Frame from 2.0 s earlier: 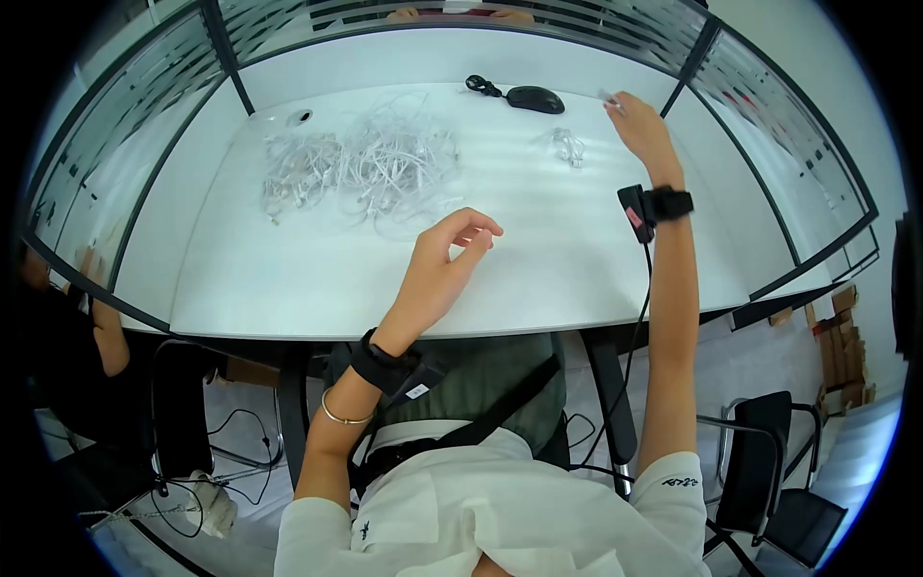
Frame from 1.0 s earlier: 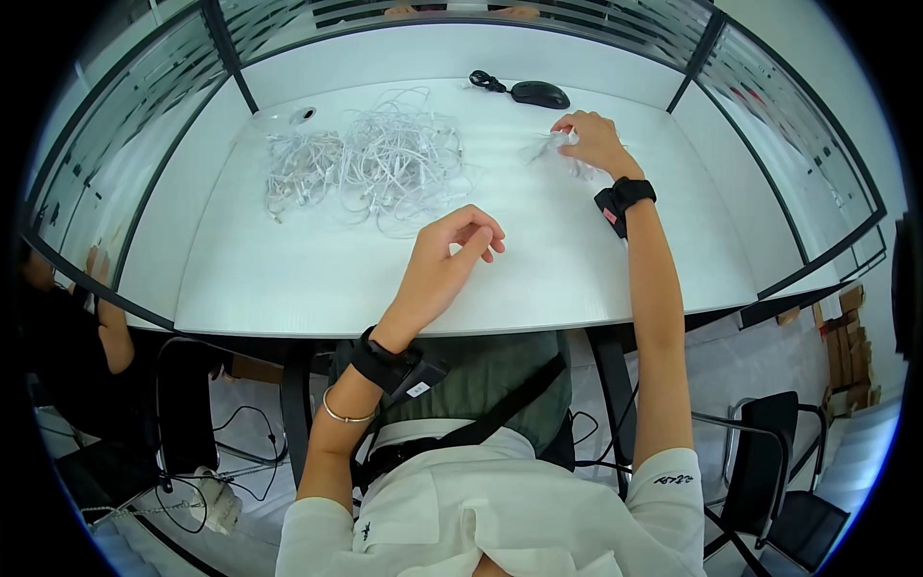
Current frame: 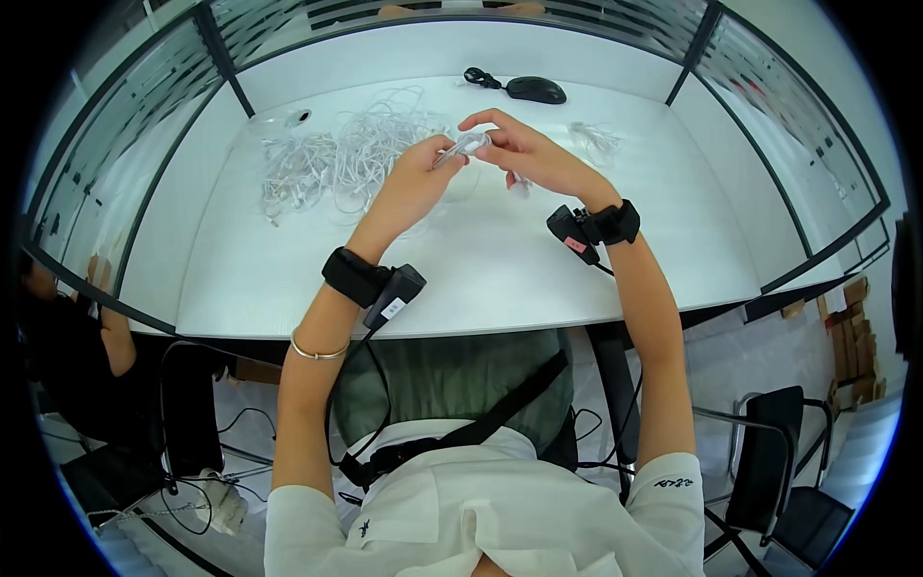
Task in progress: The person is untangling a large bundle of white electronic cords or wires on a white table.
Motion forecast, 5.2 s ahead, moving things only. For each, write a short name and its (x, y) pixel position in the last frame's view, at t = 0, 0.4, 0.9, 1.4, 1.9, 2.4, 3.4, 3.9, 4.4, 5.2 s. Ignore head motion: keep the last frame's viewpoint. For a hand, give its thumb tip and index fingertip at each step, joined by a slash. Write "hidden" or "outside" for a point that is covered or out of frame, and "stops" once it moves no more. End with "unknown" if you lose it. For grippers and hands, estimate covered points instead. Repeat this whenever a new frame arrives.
small coiled white cord: (469, 146) (462, 141) (453, 143) (446, 134) (449, 129) (470, 127) (584, 132) (481, 133) (476, 149) (477, 145)
small coiled white cord: (593, 140) (593, 140) (593, 140) (593, 140) (593, 140) (593, 140) (594, 143) (495, 143) (483, 162) (479, 164)
left hand: (461, 158)/(457, 160) (462, 146)/(448, 143) (449, 150)/(447, 133) (438, 136)/(438, 127) (456, 135)/(448, 117) (472, 142)/(462, 105) (476, 179)/(487, 171) (468, 134)/(460, 122) (467, 149)/(457, 124) (469, 154)/(464, 125)
right hand: (478, 149)/(466, 134) (475, 148)/(482, 147) (484, 143)/(473, 155) (469, 142)/(461, 148) (473, 131)/(464, 137) (458, 138)/(478, 164) (581, 146)/(593, 131) (490, 150)/(488, 124) (473, 174)/(471, 129) (482, 158)/(474, 139)

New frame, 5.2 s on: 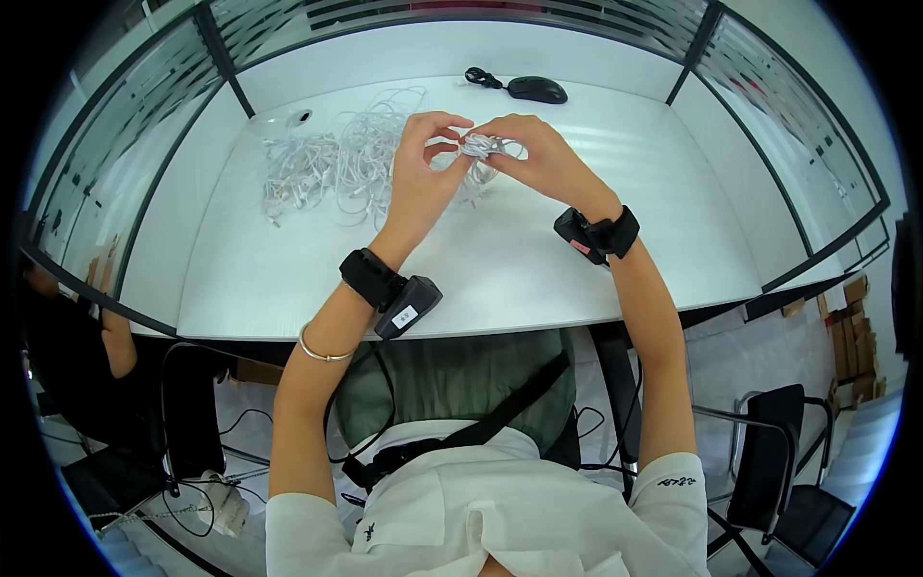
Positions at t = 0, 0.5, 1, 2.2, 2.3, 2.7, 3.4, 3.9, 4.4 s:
large tangle of white cords: (371, 159) (371, 159) (371, 159) (371, 159) (371, 159) (371, 159) (370, 150) (432, 137) (385, 144)
small coiled white cord: (480, 146) (476, 150) (461, 144) (578, 130) stops
small coiled white cord: (483, 164) (482, 164) (482, 157) (585, 148) (585, 147) (594, 147) stops
left hand: (471, 155)/(467, 125) (474, 158)/(467, 140) (466, 145)/(449, 130) (476, 202)/(478, 187) (471, 199)/(476, 185) (463, 171)/(458, 137) (442, 148)/(441, 114) (416, 160)/(404, 101) (287, 132)/(292, 118)
right hand: (485, 158)/(476, 140) (479, 193)/(463, 137) (464, 175)/(454, 153) (575, 146)/(589, 127) (572, 145)/(589, 121) (495, 171)/(493, 151) (551, 82)/(540, 103) (632, 68)/(626, 93) (640, 76)/(639, 91)

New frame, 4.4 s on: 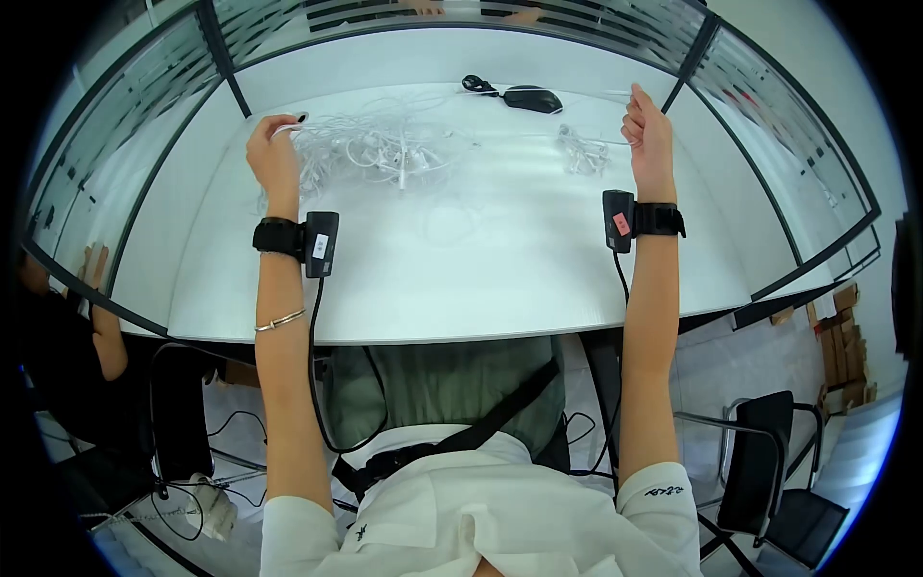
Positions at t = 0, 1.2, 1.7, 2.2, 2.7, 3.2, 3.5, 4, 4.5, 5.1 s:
large tangle of white cords: (387, 149) (356, 140) (394, 162) (411, 165) (395, 152) (368, 150) (333, 144) (357, 180) (370, 184) (384, 179)
left hand: (284, 133)/(290, 119) (334, 133)/(337, 108) (376, 158)/(389, 138) (395, 169)/(397, 146) (377, 140)/(369, 129) (322, 132)/(327, 119) (285, 99)/(282, 92) (315, 224)/(339, 172) (373, 162)/(370, 153) (388, 180)/(394, 144)
right hand: (636, 88)/(635, 102) (641, 99)/(624, 92) (577, 100)/(575, 88) (484, 184)/(482, 166) (478, 168)/(483, 165) (587, 87)/(582, 115) (587, 87)/(583, 119) (531, 120)/(528, 139) (449, 154)/(457, 154) (473, 134)/(477, 129)

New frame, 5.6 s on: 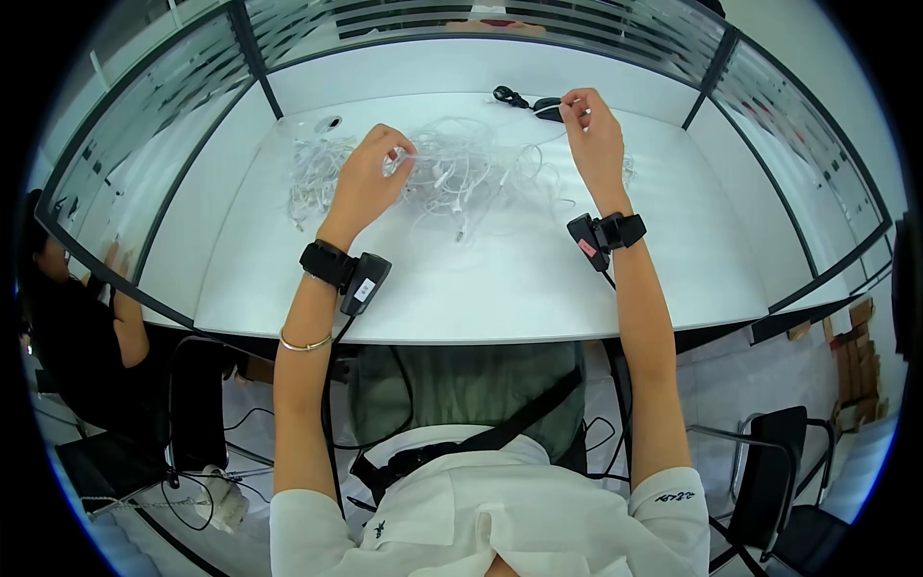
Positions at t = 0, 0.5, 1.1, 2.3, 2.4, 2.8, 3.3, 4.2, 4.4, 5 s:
large tangle of white cords: (444, 170) (419, 171) (437, 177) (366, 182) (349, 178) (388, 202) (395, 206) (397, 203) (403, 200) (413, 200)
left hand: (411, 161)/(409, 153) (373, 148)/(381, 134) (464, 191)/(477, 165) (274, 131)/(281, 134) (259, 127)/(265, 130) (316, 129)/(333, 132) (377, 169)/(372, 173) (413, 175)/(395, 165) (406, 170)/(392, 167) (410, 150)/(405, 162)
right hand: (565, 109)/(569, 101) (493, 147)/(487, 154) (496, 146)/(493, 138) (655, 104)/(624, 103) (670, 107)/(637, 105) (666, 100)/(639, 108) (502, 175)/(501, 166) (449, 201)/(440, 198) (455, 187)/(449, 174) (449, 173)/(456, 164)

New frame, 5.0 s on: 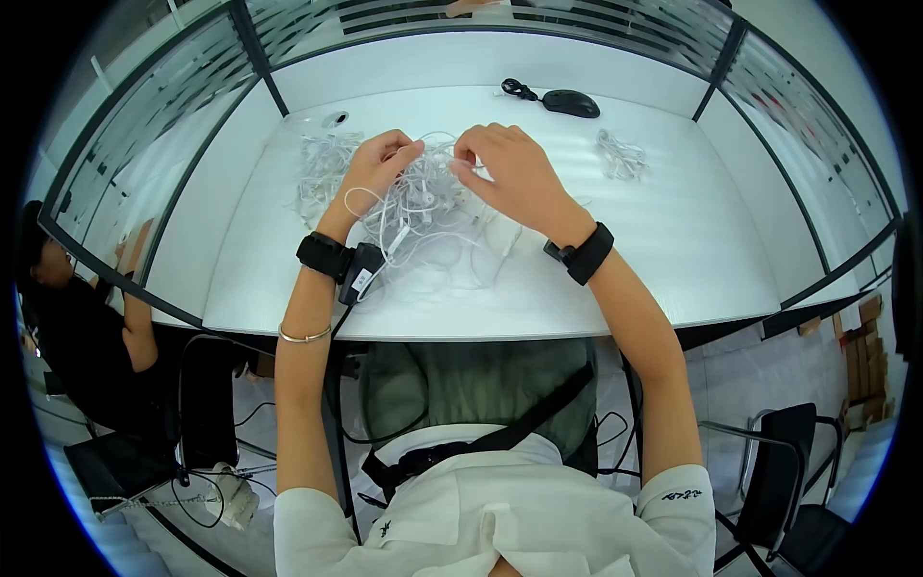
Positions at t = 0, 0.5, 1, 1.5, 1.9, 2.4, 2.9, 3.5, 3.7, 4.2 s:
large tangle of white cords: (423, 195) (440, 194) (440, 190) (455, 204) (436, 193) (463, 138) (473, 169) (410, 163) (438, 165) (428, 166)
left hand: (419, 145)/(414, 157) (406, 131)/(413, 148) (424, 162)/(427, 128) (479, 134)/(457, 151) (380, 59)/(396, 88) (295, 60)/(320, 59) (319, 77)/(334, 76) (250, 131)/(263, 125) (277, 122)/(292, 118) (260, 139)/(271, 132)
right hand: (459, 168)/(466, 159) (537, 92)/(528, 109) (523, 100)/(518, 107) (497, 142)/(499, 135) (493, 143)/(504, 140) (576, 87)/(582, 98) (552, 122)/(556, 129) (636, 86)/(616, 98) (656, 86)/(633, 81) (686, 97)/(710, 78)

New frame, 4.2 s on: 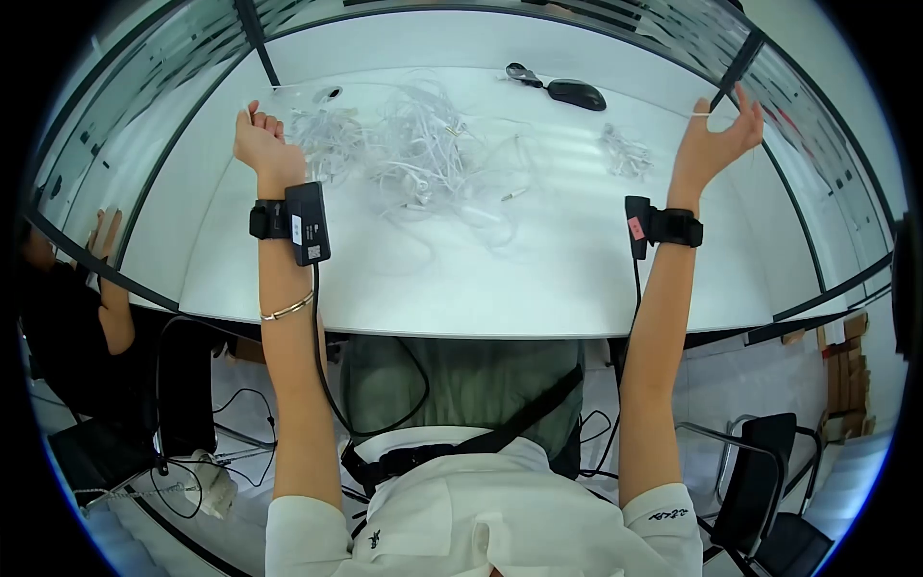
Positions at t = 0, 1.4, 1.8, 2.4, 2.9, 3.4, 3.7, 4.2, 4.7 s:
large tangle of white cords: (427, 147) (453, 154) (472, 176) (489, 160) (495, 166) (478, 157) (483, 167) (488, 170) (501, 168)
left hand: (245, 110)/(257, 102) (372, 41)/(361, 85) (473, 91)/(459, 102) (471, 131)/(467, 112) (474, 125)/(475, 134) (443, 101)/(449, 120) (458, 109)/(469, 127) (481, 133)/(486, 127) (490, 132)/(492, 132)
right hand: (707, 101)/(733, 86) (490, 125)/(490, 111) (475, 139)/(470, 117) (677, 75)/(645, 56) (605, 97)/(586, 99) (556, 224)/(521, 166) (549, 186)/(520, 147) (512, 161)/(527, 165) (561, 97)/(559, 124)

